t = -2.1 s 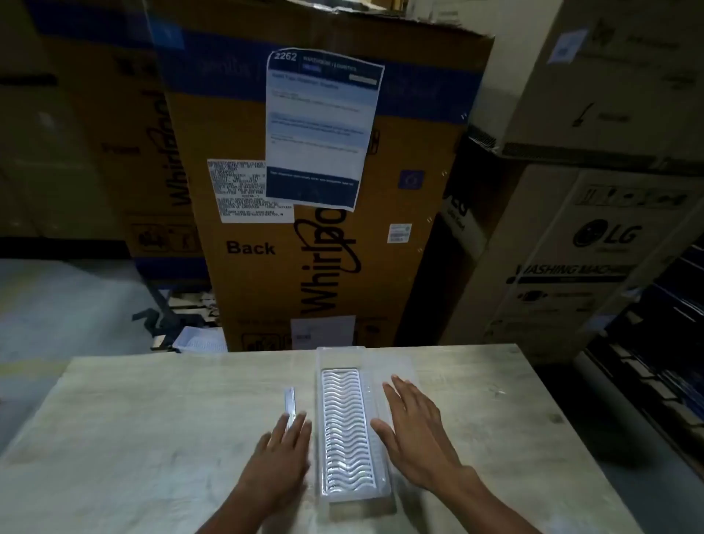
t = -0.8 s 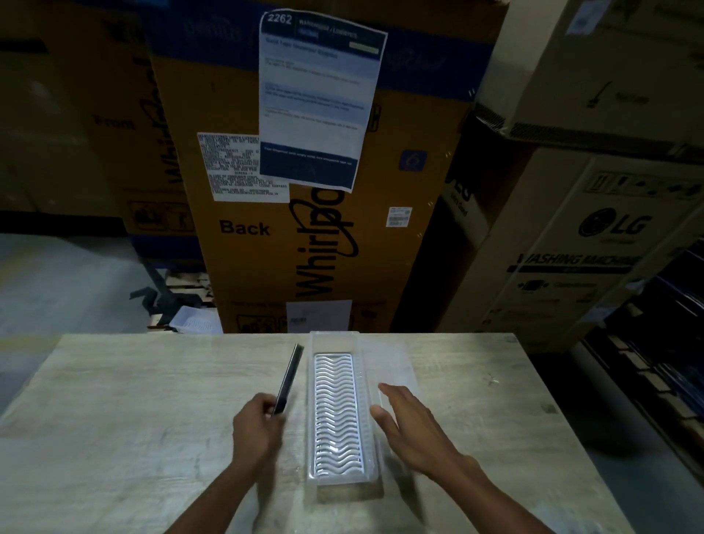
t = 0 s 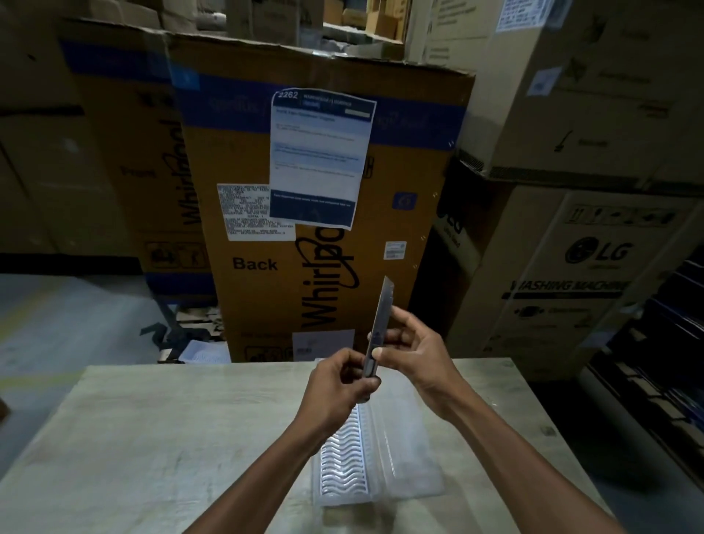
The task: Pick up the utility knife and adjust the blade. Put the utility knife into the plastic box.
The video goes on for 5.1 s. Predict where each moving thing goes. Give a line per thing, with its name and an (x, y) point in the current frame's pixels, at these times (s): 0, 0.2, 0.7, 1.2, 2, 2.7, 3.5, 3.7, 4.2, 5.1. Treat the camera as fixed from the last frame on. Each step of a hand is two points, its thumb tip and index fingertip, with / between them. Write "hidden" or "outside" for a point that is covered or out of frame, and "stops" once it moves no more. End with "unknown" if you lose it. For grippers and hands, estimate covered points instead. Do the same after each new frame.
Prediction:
metal utility knife: (376, 336) (380, 321) (391, 301) (395, 297) (376, 301) (343, 323) (344, 356) (344, 365) (345, 413) (336, 424)
left hand: (376, 381)/(371, 371) (378, 374)/(373, 362) (388, 371)/(383, 358) (394, 365)/(388, 350) (380, 340)/(380, 321) (349, 332)/(356, 331) (345, 358)/(351, 359) (344, 370)/(351, 369) (315, 369)/(289, 332) (301, 393)/(277, 362)
right hand: (374, 357)/(383, 309) (380, 334)/(388, 283) (394, 296)/(397, 255) (396, 297)/(398, 256) (368, 345)/(368, 314) (346, 369)/(364, 336) (351, 391)/(349, 368) (344, 402)/(346, 377) (342, 433)/(346, 417) (337, 438)/(338, 424)

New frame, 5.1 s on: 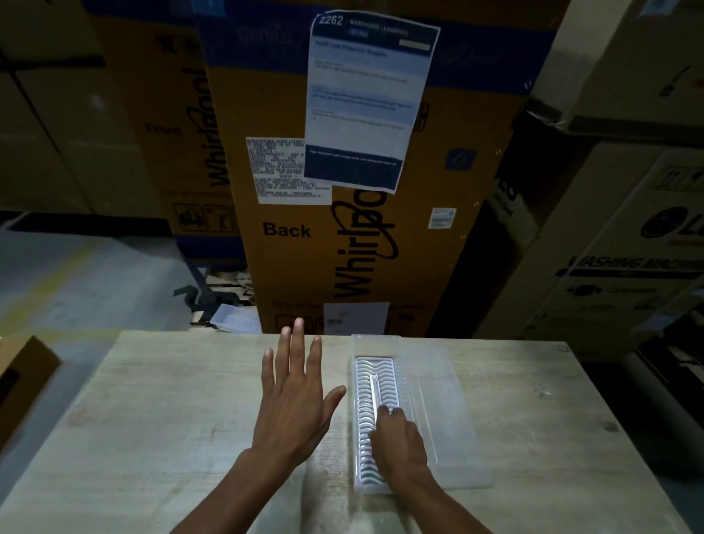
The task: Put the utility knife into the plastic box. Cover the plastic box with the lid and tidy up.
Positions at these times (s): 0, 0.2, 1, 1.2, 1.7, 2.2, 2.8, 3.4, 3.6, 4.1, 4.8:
translucent plastic lid: (442, 410) (442, 410) (448, 403) (427, 381) (382, 392) (381, 407) (383, 404) stops
left hand: (345, 378)/(315, 341) (348, 384)/(321, 342) (355, 423)/(355, 405) (348, 432)/(356, 421) (350, 434)/(349, 423) (347, 437)/(353, 425) (357, 426)/(355, 421) (358, 444)/(355, 413) (363, 470)/(359, 411) (372, 467)/(361, 392) (375, 416)/(365, 358)
right hand: (376, 422)/(377, 406) (412, 374)/(413, 370) (424, 418)/(455, 400) (409, 387)/(433, 366) (365, 410)/(398, 383) (353, 440)/(394, 408) (350, 460)/(388, 417) (404, 449)/(415, 444) (420, 464)/(402, 450) (420, 468)/(402, 423) (428, 466)/(410, 417)

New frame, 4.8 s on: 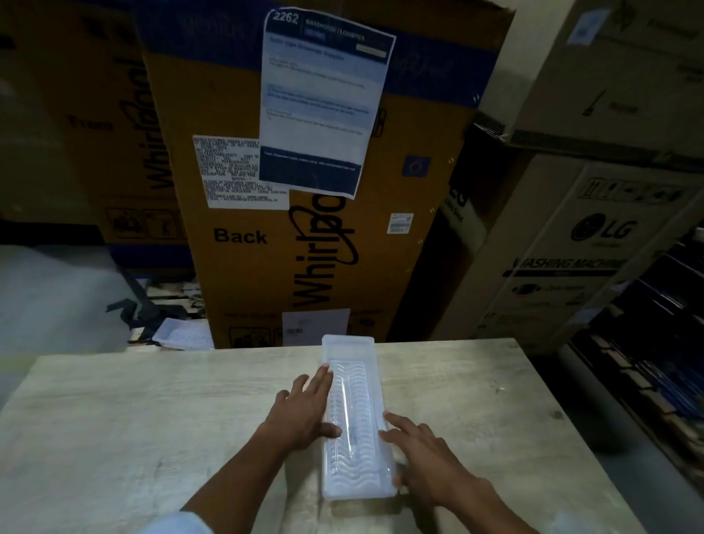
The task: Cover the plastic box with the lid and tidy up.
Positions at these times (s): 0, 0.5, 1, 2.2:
left hand: (342, 429)/(329, 369) (338, 416)/(333, 368) (333, 411)/(330, 346) (334, 471)/(331, 388)
right hand: (397, 475)/(377, 425) (376, 423)/(368, 356) (379, 424)/(368, 354) (376, 435)/(369, 397)

